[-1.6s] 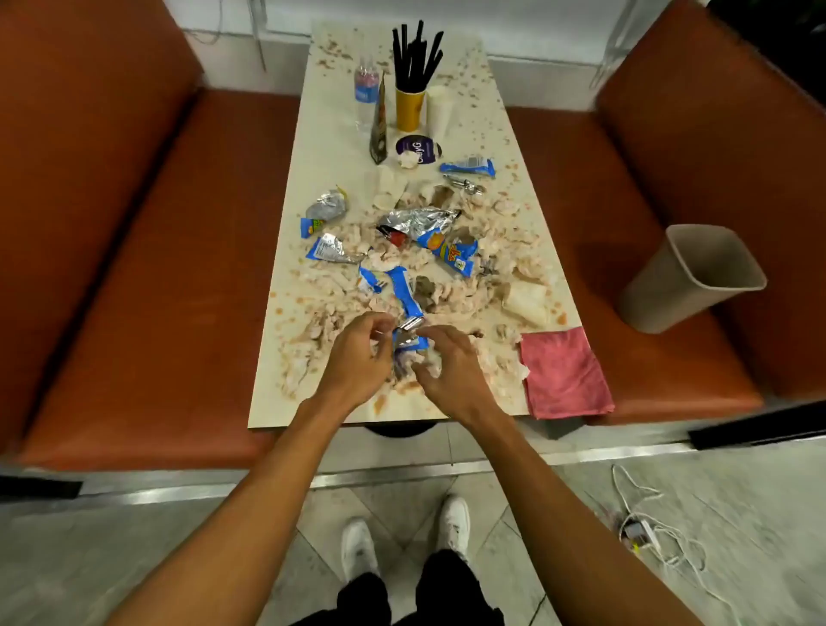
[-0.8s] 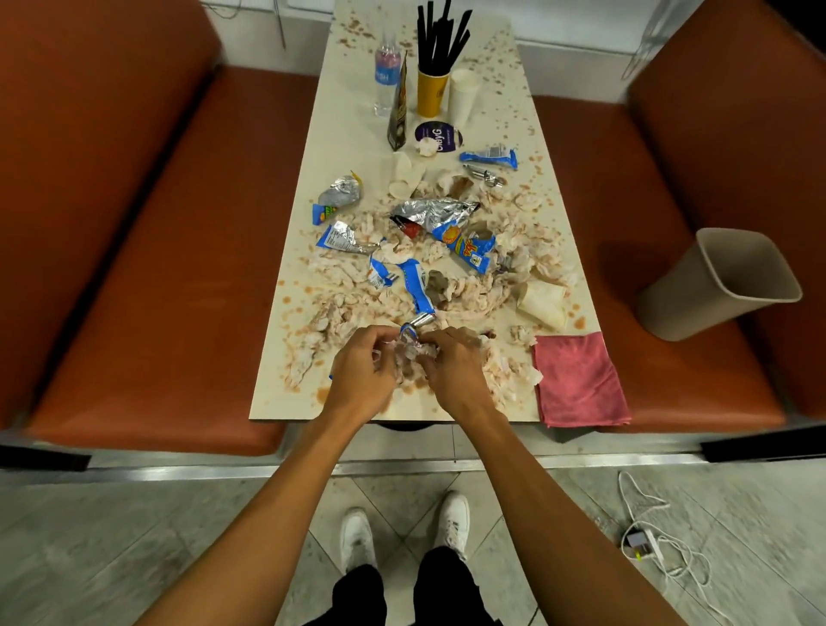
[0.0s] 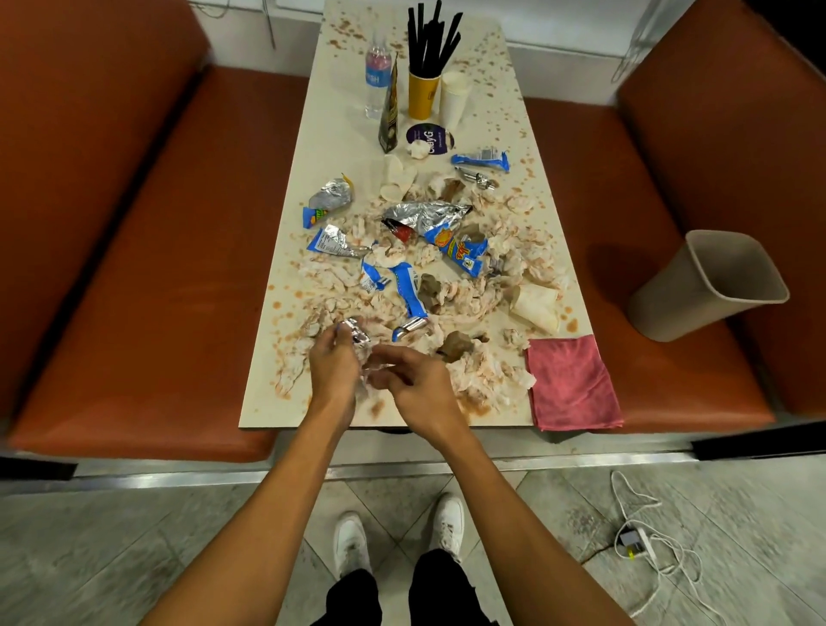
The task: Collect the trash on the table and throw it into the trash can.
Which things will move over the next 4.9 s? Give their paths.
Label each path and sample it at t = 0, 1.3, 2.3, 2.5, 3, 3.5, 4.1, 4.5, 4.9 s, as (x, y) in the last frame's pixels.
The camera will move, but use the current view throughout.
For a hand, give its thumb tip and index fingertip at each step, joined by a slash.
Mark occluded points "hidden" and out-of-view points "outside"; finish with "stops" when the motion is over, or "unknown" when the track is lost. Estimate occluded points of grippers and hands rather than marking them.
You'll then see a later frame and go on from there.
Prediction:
small crumpled silver and blue wrapper: (354, 332) (336, 374) stops
tissue wad with blue wrapper scrap: (376, 374) (388, 356) (405, 355) (406, 356) (407, 352) (401, 352) (402, 349) (396, 349) (411, 336)
wad of crumpled tissues: (485, 370) (485, 370) (485, 370) (492, 362) (512, 351) (515, 352) (520, 351) (488, 355) (507, 347)
left hand: (344, 327)/(361, 320) (380, 330)/(392, 337) (420, 344)/(422, 344) (422, 348)/(423, 350) (423, 340)/(426, 340) (417, 340)/(420, 343) (418, 337)/(422, 341) (413, 336)/(417, 341) (430, 326)/(430, 332)
right hand: (388, 378)/(377, 352) (392, 362)/(395, 349) (487, 379)/(488, 345) (469, 368)/(478, 346) (492, 352)/(502, 328) (508, 357)/(500, 333) (507, 359)/(500, 339) (463, 375)/(487, 348) (480, 358)/(499, 336)

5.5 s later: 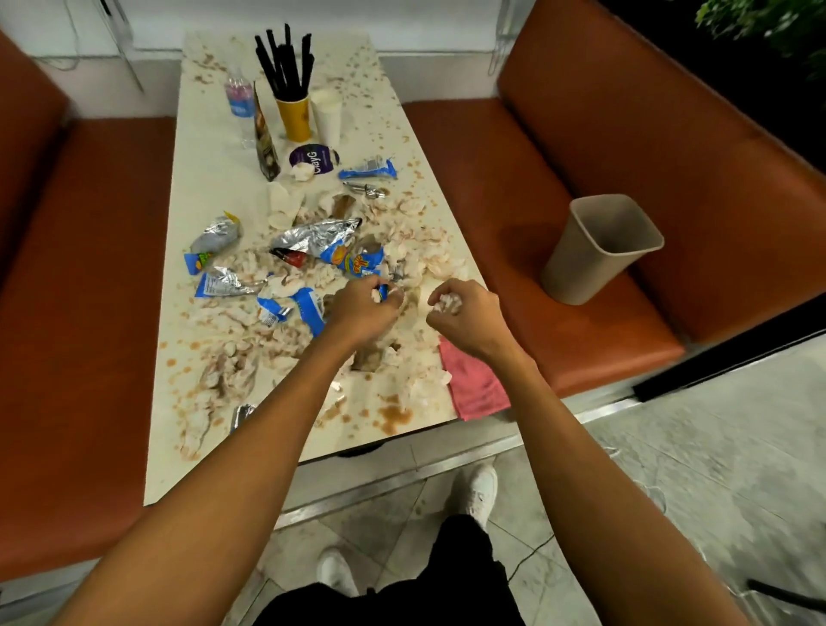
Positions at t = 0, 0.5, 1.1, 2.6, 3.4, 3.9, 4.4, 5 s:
tissue wad with blue wrapper scrap: (379, 293) (499, 230) (587, 209) hidden hidden hidden hidden hidden
wad of crumpled tissues: (448, 303) (549, 239) (628, 215) hidden hidden hidden hidden hidden
left hand: (402, 288)/(396, 294) (512, 228)/(510, 232) (591, 214)/(595, 210) (618, 229)/(615, 224) (538, 215)/(537, 203) (444, 256)/(444, 244) (390, 316)/(389, 304) (364, 335)/(371, 319)
right hand: (430, 318)/(429, 307) (533, 251)/(532, 241) (616, 221)/(615, 215) (648, 227)/(643, 219) (558, 219)/(550, 208) (474, 263)/(464, 249) (434, 336)/(418, 313) (417, 340)/(400, 327)

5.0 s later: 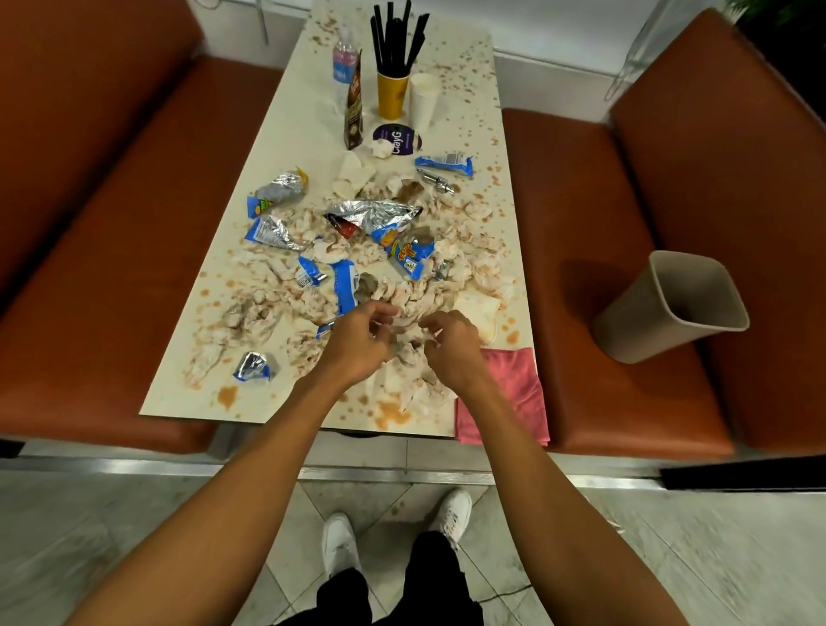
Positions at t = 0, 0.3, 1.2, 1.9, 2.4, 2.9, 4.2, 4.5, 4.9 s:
wad of stained white tissues: (408, 346) (405, 346) (414, 324) (394, 344) (394, 348) (413, 334) (300, 324) (295, 321) (286, 318)
left hand: (382, 324)/(394, 311) (377, 327)/(390, 311) (394, 316)/(414, 316) (394, 329)/(403, 317) (396, 332)/(403, 321) (413, 307)/(427, 321) (333, 308)/(325, 324) (327, 306)/(319, 324) (318, 303)/(312, 320)
right hand: (434, 346)/(422, 328) (398, 358)/(404, 334) (428, 335)/(419, 309) (455, 358)/(439, 339) (445, 392)/(435, 371) (423, 338)/(421, 328) (381, 365)/(381, 337) (386, 346)/(381, 333) (342, 361)/(348, 349)

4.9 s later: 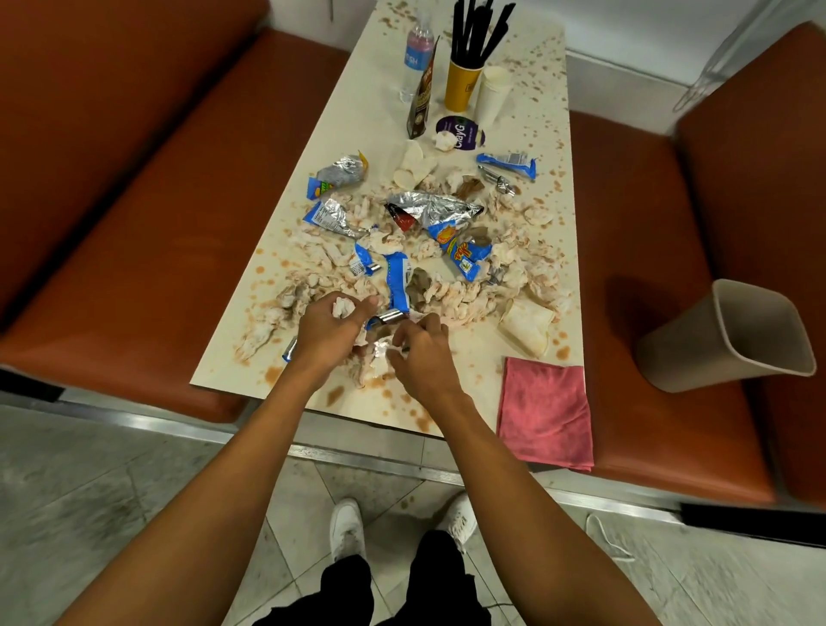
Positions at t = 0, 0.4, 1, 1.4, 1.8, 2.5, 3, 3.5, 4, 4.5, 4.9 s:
wad of stained white tissues: (342, 307) (324, 307) (304, 316) (330, 318) (441, 325) (675, 312) (747, 293) (742, 295) hidden hidden hidden
bunch of tissue scraps: (385, 350) (381, 352) (356, 363) (390, 368) (498, 359) (737, 343) (798, 320) (768, 327) hidden hidden hidden
left hand: (377, 296)/(367, 312) (360, 292)/(354, 305) (338, 302)/(330, 316) (364, 310)/(358, 320) (467, 332)/(454, 339) (690, 327)/(675, 331) (763, 308)/(746, 310) (769, 303)/(733, 288) (764, 338)/(748, 330) (737, 285)/(742, 284) (653, 268)/(658, 263)
right hand: (388, 356)/(395, 344) (404, 360)/(388, 339) (353, 376)/(354, 352) (390, 381)/(385, 369) (483, 364)/(480, 351) (700, 345)/(701, 337) (773, 324)/(771, 316) (750, 344)/(750, 331) (790, 345)/(785, 335) (766, 307)/(759, 298) (689, 288)/(683, 277)

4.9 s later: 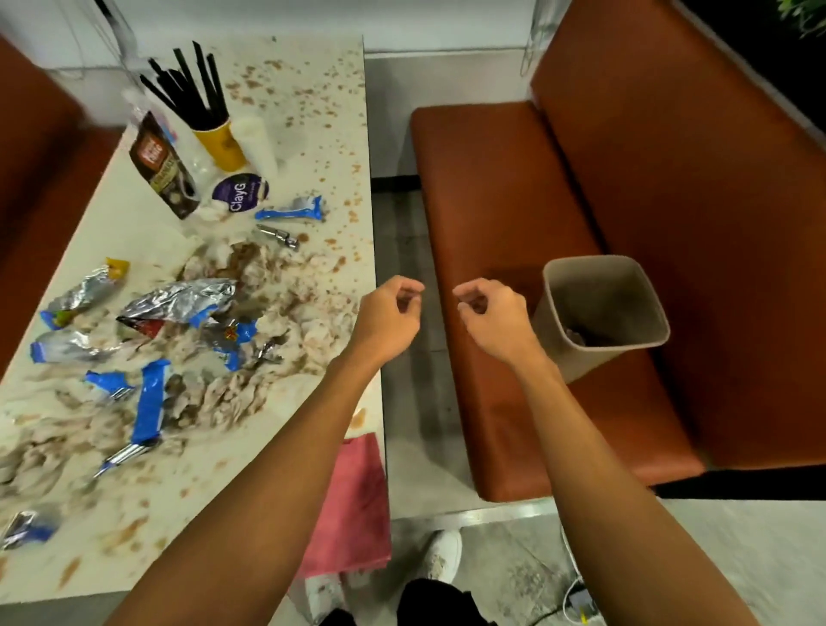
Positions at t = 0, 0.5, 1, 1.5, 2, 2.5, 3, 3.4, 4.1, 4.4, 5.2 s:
crushed white paper cup: (294, 398) (294, 398) (294, 398) (264, 386) (243, 394) (246, 392) (251, 392) (243, 391) (303, 364) (386, 342) (573, 277)
clump of stained tissues: hidden hidden (242, 360) (242, 360) (315, 367) (310, 378) (309, 384) (300, 364) (346, 381) (434, 353) (610, 299)
left hand: (415, 299)/(423, 290) (279, 355)/(288, 347) (235, 385)/(246, 373) (227, 358)/(238, 354) (212, 357)/(217, 359) (216, 356)/(219, 359) (221, 356)/(226, 354) (215, 354)/(219, 355) (294, 337)/(295, 331) (381, 313)/(383, 303) (583, 269)/(582, 255)
right hand: (464, 306)/(457, 296) (313, 398)/(321, 369) (277, 435)/(301, 376) (217, 423)/(257, 361) (328, 378)/(331, 352) (319, 389)/(328, 361) (293, 377)/(332, 373) (313, 375)/(312, 343) (344, 398)/(345, 374) (433, 361)/(429, 345) (594, 312)/(610, 287)

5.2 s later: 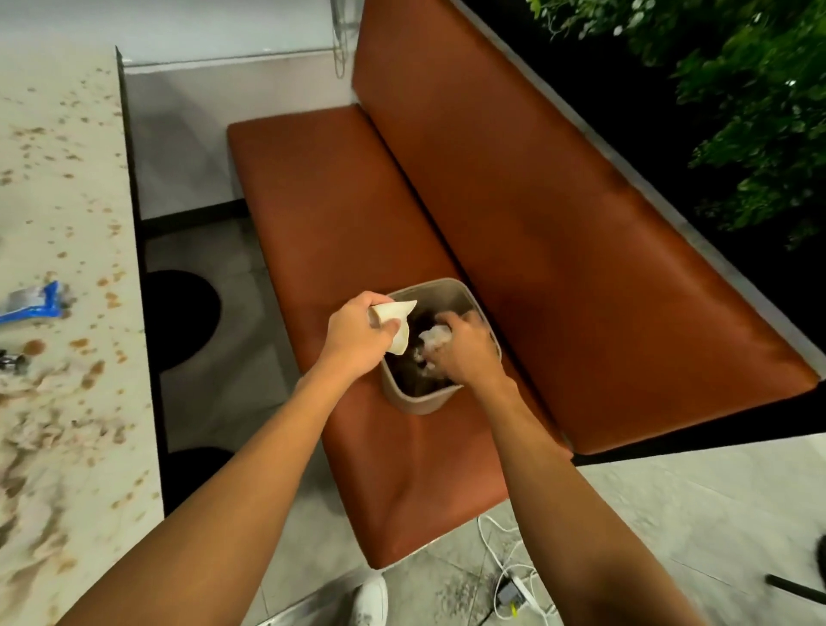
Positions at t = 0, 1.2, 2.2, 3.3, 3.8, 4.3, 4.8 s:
small white tissue wad: hidden hidden (20, 541) outside outside outside outside
left hand: (394, 320)/(391, 303) (298, 355)/(305, 345) outside outside outside outside outside
right hand: (426, 354)/(439, 320) (348, 354)/(344, 339) (11, 574)/(31, 522) outside outside outside outside

